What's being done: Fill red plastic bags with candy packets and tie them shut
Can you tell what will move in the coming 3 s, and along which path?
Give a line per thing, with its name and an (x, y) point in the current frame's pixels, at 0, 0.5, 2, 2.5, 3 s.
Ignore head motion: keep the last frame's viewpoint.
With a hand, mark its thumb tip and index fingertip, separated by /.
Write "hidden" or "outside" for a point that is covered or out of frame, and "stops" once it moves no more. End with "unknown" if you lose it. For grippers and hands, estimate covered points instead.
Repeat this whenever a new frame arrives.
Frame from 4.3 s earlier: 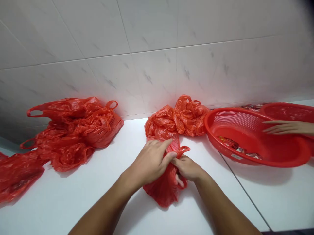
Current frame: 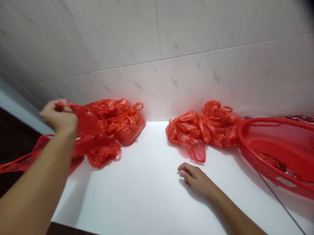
red plastic bag: hidden (163, 160) (193, 158) (183, 157) (186, 167)
right hand: (181, 172)/(180, 176) (194, 159)/(188, 148) (197, 157)/(202, 168) (195, 153)/(197, 167) (195, 154)/(199, 162)

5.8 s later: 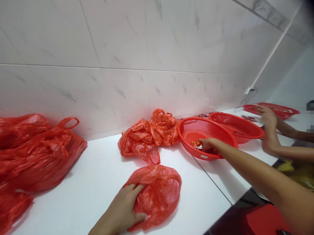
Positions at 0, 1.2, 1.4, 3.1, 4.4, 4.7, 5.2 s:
red plastic bag: (157, 193) (151, 194) (149, 194) (152, 192) (148, 194) (147, 182) (139, 183)
handful of red and gold candy packets: (195, 144) (195, 144) (195, 144) (209, 149) (145, 180) (150, 175) (137, 173)

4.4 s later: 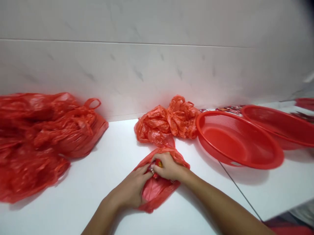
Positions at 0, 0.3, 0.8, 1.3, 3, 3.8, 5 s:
red plastic bag: (159, 180) (159, 168) (151, 169) (137, 161) (143, 173) (148, 180) (149, 180)
handful of red and gold candy packets: (157, 166) (163, 162) (150, 159) (133, 160) hidden hidden hidden
left hand: (148, 200)/(160, 174) (138, 174)/(146, 158) (126, 159)/(125, 163) (88, 162)/(89, 165) (151, 176)/(150, 182) (147, 169)/(151, 167) (153, 177)/(154, 165)
right hand: (153, 168)/(150, 169) (157, 159)/(157, 150) (165, 158)/(159, 152) (166, 152)/(167, 153) unknown

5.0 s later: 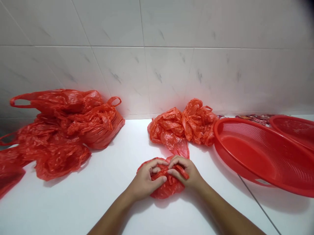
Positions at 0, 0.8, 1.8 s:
red plastic bag: (164, 180) (165, 173) (162, 163)
left hand: (168, 177)/(169, 166) (148, 154)/(148, 167) (149, 155)/(144, 141)
right hand: (169, 171)/(170, 171) (182, 159)/(178, 167) (187, 148)/(189, 161)

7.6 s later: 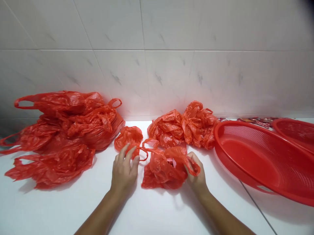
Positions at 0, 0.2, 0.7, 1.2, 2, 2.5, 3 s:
red plastic bag with candy inside: (166, 170) (162, 169) (162, 202) (168, 205) (172, 205) (167, 200) (161, 207)
left hand: (138, 158)/(136, 148) (152, 184)/(147, 156) (163, 203)/(174, 180) (164, 202)/(167, 203) (158, 194)/(158, 197) (159, 188)/(159, 188) (160, 178)/(162, 189)
right hand: (182, 160)/(188, 167) (168, 174)/(172, 162) (165, 202)/(163, 200) (164, 173)/(163, 165) (158, 175)/(164, 194) (165, 180)/(159, 196) (163, 188)/(153, 184)

